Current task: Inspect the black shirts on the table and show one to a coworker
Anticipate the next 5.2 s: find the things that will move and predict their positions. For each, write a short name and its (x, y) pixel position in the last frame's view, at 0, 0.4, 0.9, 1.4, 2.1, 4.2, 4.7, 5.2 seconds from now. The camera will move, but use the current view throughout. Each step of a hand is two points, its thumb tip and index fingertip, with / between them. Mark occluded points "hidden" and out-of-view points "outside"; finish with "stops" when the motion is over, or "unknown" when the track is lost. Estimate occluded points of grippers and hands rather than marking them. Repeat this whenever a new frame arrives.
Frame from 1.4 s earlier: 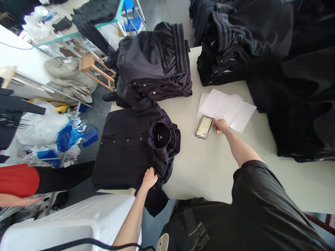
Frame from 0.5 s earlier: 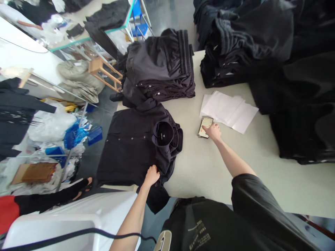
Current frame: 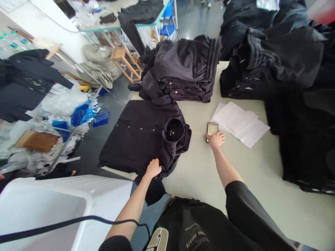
smartphone: (212, 131) (217, 130) (224, 124) (224, 126) (224, 127) hidden hidden hidden
left hand: (159, 166)/(159, 164) (159, 166)/(159, 164) (159, 166)/(159, 164) (159, 166)/(159, 164) (159, 167)/(160, 164) (38, 156)/(37, 157) (24, 123)/(29, 122) outside
right hand: (208, 135)/(217, 133) (213, 133)/(222, 130) (219, 128)/(229, 126) (222, 133)/(231, 132) (203, 169)/(203, 170) unknown

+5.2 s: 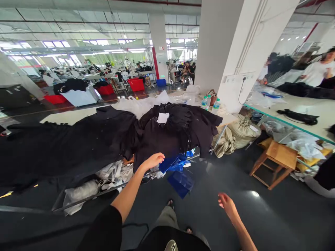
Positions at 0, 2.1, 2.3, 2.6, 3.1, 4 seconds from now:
bundle of black drawstring garments: (177, 123) (137, 146) (147, 151) (151, 150) (150, 149) (148, 147)
white fabric tag: (163, 118) hidden (125, 134) stops
right hand: (219, 194)/(217, 198) (142, 110)/(141, 110) (146, 120)/(144, 119) (146, 117)/(144, 114) (152, 125)/(150, 126) (151, 129)/(148, 127)

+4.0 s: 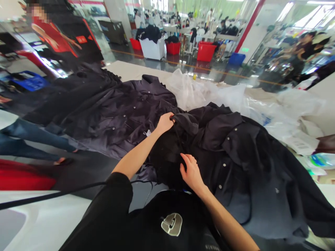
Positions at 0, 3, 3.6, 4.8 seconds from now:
bundle of black drawstring garments: (172, 145) (166, 166) (171, 157) (173, 163)
left hand: (174, 120)/(177, 119) (143, 213)/(147, 208) (157, 140)/(158, 139) (165, 125)/(163, 133)
right hand: (183, 164)/(180, 155) (186, 142)/(185, 139) (174, 147)/(174, 145) (177, 136)/(174, 135)

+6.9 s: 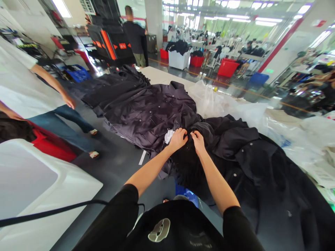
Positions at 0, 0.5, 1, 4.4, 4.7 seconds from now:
bundle of black drawstring garments: (188, 152) (189, 152) (188, 151) (184, 130) (185, 135)
left hand: (186, 136)/(187, 135) (185, 136)/(187, 136) (179, 135)/(181, 135) (171, 126)/(176, 127) (184, 128)/(191, 121)

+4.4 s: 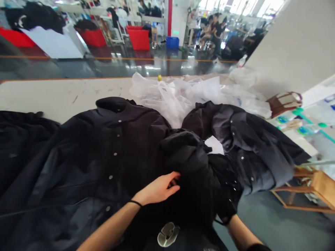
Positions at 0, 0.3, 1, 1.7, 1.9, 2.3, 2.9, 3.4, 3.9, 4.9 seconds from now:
bundle of black drawstring garments: (196, 174) (210, 183) (232, 198) (206, 176) (217, 181) (220, 179) (218, 180) (222, 184) (209, 179) (214, 194)
white fabric tag: (215, 145) (215, 145) (215, 145) (215, 145) (215, 145) (215, 145) (215, 145) (213, 161) (203, 162) (227, 161)
black fabric tie strip: hidden hidden hidden (210, 163) (222, 158) (238, 156) (257, 157) (222, 172) (209, 171) (210, 149)
left hand: (178, 186)/(181, 176) (198, 175)/(197, 158) (223, 150)/(227, 139) (209, 198)/(205, 201) (215, 168)/(218, 166) (214, 157)/(212, 162) (229, 164)/(226, 166) (231, 156)/(224, 166) (213, 159)/(210, 170) (204, 139)/(201, 151)

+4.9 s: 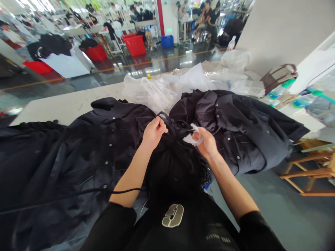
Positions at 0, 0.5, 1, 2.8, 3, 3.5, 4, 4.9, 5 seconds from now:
bundle of black drawstring garments: (174, 160) (175, 154) (169, 149) (173, 160) (173, 160) hidden hidden hidden hidden
white fabric tag: (194, 136) (193, 125) (181, 155) (194, 148) hidden hidden hidden hidden hidden
left hand: (161, 115)/(162, 126) (184, 146)/(181, 149) (172, 151)/(160, 157) unknown
right hand: (200, 126)/(202, 134) (198, 111)/(196, 120) (184, 150)/(187, 136) outside outside unknown

